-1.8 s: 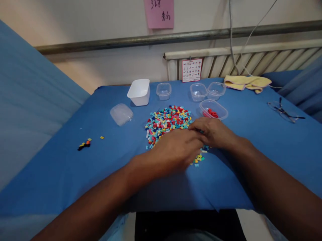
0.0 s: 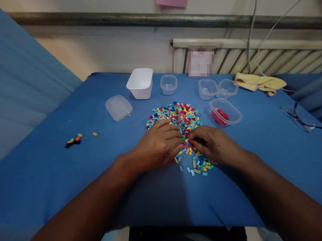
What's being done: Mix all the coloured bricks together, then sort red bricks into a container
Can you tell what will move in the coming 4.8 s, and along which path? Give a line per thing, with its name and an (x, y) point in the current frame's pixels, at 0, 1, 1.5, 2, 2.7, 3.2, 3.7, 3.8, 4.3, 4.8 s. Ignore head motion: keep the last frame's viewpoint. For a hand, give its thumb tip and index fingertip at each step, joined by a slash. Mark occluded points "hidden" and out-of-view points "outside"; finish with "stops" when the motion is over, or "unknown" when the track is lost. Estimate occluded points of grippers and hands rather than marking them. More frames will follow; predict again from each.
small red brick: hidden hidden (190, 143) (230, 103) hidden hidden hidden hidden hidden hidden
small red brick: hidden hidden hidden hidden (188, 144) (212, 114) hidden hidden hidden hidden
left hand: (184, 146)/(185, 144) (155, 111)/(158, 111) (156, 108)/(158, 109) (155, 108)/(157, 110) (155, 109)/(158, 112) (156, 110)/(158, 112) (156, 111)/(158, 112) (153, 110)/(156, 110) (154, 114)/(157, 114) (154, 115)/(157, 114)
right hand: (192, 143)/(191, 144) (195, 144)/(191, 144) (195, 144)/(193, 149) (233, 108)/(229, 106) (192, 147)/(189, 149) (215, 122)/(211, 120) (225, 112)/(222, 110) (214, 119)/(209, 118) (192, 142)/(187, 141) (191, 143)/(187, 141)

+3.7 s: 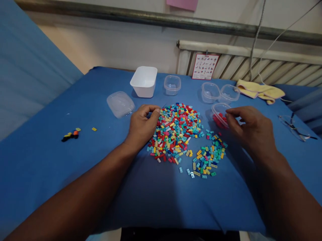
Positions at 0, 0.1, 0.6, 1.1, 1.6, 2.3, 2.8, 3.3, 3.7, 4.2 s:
small red brick: hidden hidden hidden hidden hidden hidden (179, 147) (231, 110) hidden hidden
right hand: (227, 116)/(224, 114) (217, 122)/(212, 121) (193, 144)/(188, 143) (193, 144)/(188, 142) (191, 147)/(186, 146) (189, 147)/(188, 150) (185, 148)/(181, 149) (235, 116)/(230, 110) (233, 116)/(230, 111) (192, 140)/(185, 134)

